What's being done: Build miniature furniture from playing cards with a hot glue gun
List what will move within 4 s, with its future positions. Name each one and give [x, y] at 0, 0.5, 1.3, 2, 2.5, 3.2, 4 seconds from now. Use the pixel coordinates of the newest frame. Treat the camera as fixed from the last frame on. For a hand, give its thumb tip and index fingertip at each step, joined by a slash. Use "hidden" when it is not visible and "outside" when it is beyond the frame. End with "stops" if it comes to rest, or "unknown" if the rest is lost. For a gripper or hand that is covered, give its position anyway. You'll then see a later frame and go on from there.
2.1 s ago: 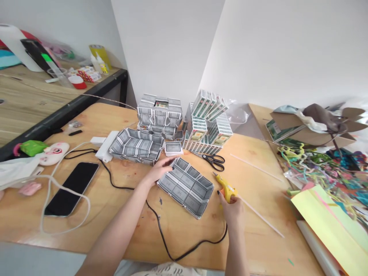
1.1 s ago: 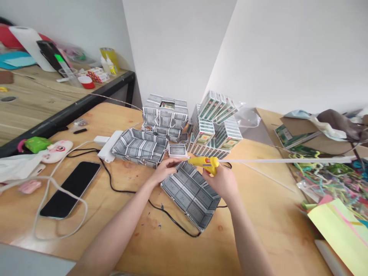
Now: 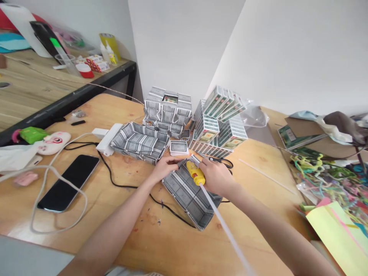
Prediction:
yellow hot glue gun: [195, 173] [190, 176] [192, 175] [228, 174] [230, 196] [233, 200] [233, 200]
left hand: [178, 168]/[184, 161] [177, 169]/[184, 161] [177, 168]/[184, 161] [178, 168]/[184, 162] [179, 168]/[184, 161] [182, 166]/[190, 157] [183, 164]/[192, 160]
right hand: [200, 178]/[201, 172] [197, 178]/[198, 175] [199, 178]/[200, 174] [228, 178]/[231, 178] [232, 206]/[236, 200] [194, 164]/[189, 163] [193, 164]/[187, 161]

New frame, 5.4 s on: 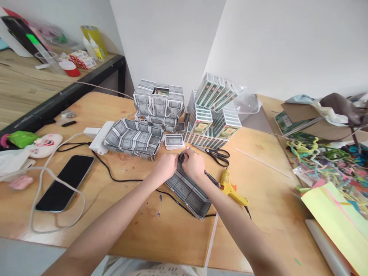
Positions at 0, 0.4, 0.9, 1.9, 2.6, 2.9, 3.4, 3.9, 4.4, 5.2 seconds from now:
left hand: [177, 158]/[179, 161] [179, 156]/[178, 158] [180, 156]/[178, 159] [178, 158]/[181, 157] [178, 158]/[183, 154] [180, 156]/[186, 156] [182, 155]/[185, 151] [183, 158]/[188, 150] [186, 153]/[190, 154] [182, 153]/[183, 157]
right hand: [186, 155]/[182, 154] [186, 157]/[182, 155] [185, 157]/[181, 156] [187, 158]/[182, 156] [187, 158]/[183, 156] [202, 154]/[198, 153] [194, 154]/[190, 154] [190, 155]/[187, 157] [193, 156]/[187, 160] [193, 160]/[189, 161]

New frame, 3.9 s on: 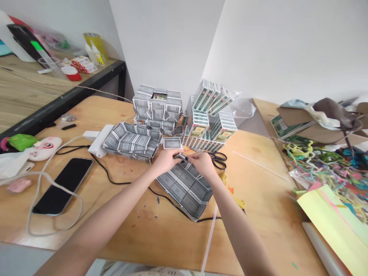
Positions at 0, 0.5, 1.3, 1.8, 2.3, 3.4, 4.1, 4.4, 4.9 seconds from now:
gray playing-card tray: [186, 187] [185, 186] [182, 188] [182, 189] [189, 185] [190, 186] [189, 192] [185, 185] [193, 171]
left hand: [181, 161]/[186, 153] [184, 156]/[188, 157] [180, 156]/[181, 161] [182, 158]/[180, 162] [167, 164]/[162, 170] [171, 166]/[175, 167] [168, 179]/[184, 167] [167, 177]/[178, 166] [173, 175]/[176, 170]
right hand: [188, 158]/[185, 160] [190, 160]/[184, 163] [190, 163]/[187, 164] [194, 169]/[192, 169] [194, 167]/[188, 168] [195, 167]/[190, 168] [193, 170]/[184, 173] [193, 164]/[189, 162] [233, 202]/[226, 186]

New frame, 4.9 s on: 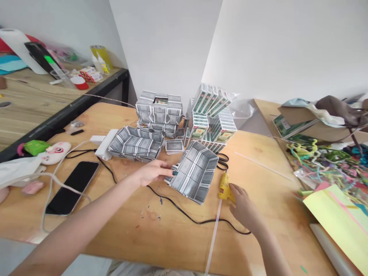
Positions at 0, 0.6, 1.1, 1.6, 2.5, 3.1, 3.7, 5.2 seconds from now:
yellow hot glue gun: [225, 189] [269, 189] [195, 179] [187, 179] [180, 176] [179, 175] [179, 171] [196, 166]
left hand: [175, 176]/[178, 171] [173, 174]/[175, 170] [173, 174]/[175, 171] [173, 174]/[175, 173] [173, 174]/[175, 172] [172, 175]/[175, 173] [172, 174]/[175, 173] [170, 185]/[177, 174]
right hand: [236, 203]/[228, 186] [259, 187]/[255, 191] [191, 186]/[194, 195] [185, 185]/[189, 192] [182, 184]/[176, 181] [182, 184]/[176, 179] [181, 180]/[179, 180] [193, 170]/[198, 175]

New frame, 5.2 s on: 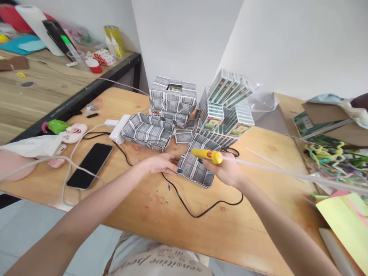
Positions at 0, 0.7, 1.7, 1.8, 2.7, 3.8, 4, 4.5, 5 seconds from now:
yellow hot glue gun: [208, 156] [243, 191] [248, 191] stops
gray playing-card tray: [198, 161] [200, 160] [199, 161] [198, 161] [200, 164] [195, 180] [195, 179] [195, 180] [197, 183]
left hand: [179, 173]/[185, 163] [181, 173]/[186, 164] [179, 172]/[183, 164] [179, 172]/[183, 165] [184, 168]/[185, 159] [180, 155]/[182, 158] [179, 157]/[182, 159] [179, 155]/[182, 159] [178, 163]/[181, 169]
right hand: [204, 161]/[208, 167] [241, 195]/[241, 199] [184, 162]/[186, 165] [182, 162]/[186, 165] [183, 160]/[185, 165] [190, 158]/[186, 159] [190, 160]/[185, 159] [189, 157]/[187, 157] [202, 183]/[201, 164]

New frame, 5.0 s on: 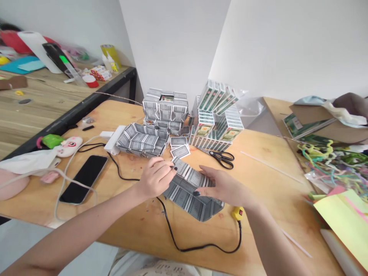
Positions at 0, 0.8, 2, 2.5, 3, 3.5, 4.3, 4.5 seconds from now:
gray playing-card tray: [191, 190] [185, 177] [178, 181] [186, 181] [187, 176] [188, 178] [195, 179] [196, 179]
left hand: [171, 171]/[175, 177] [169, 177]/[184, 164] [166, 176]/[166, 160] [171, 178]/[174, 162] [166, 184]/[168, 149] [186, 157]/[188, 147] [166, 174]/[165, 181] [173, 160]/[177, 158]
right hand: [196, 190]/[196, 171] [192, 187]/[189, 169] [197, 183]/[193, 168] [205, 171]/[200, 166] [204, 181]/[205, 162] [212, 174]/[221, 148] [212, 175]/[209, 180] [213, 176]/[209, 182]

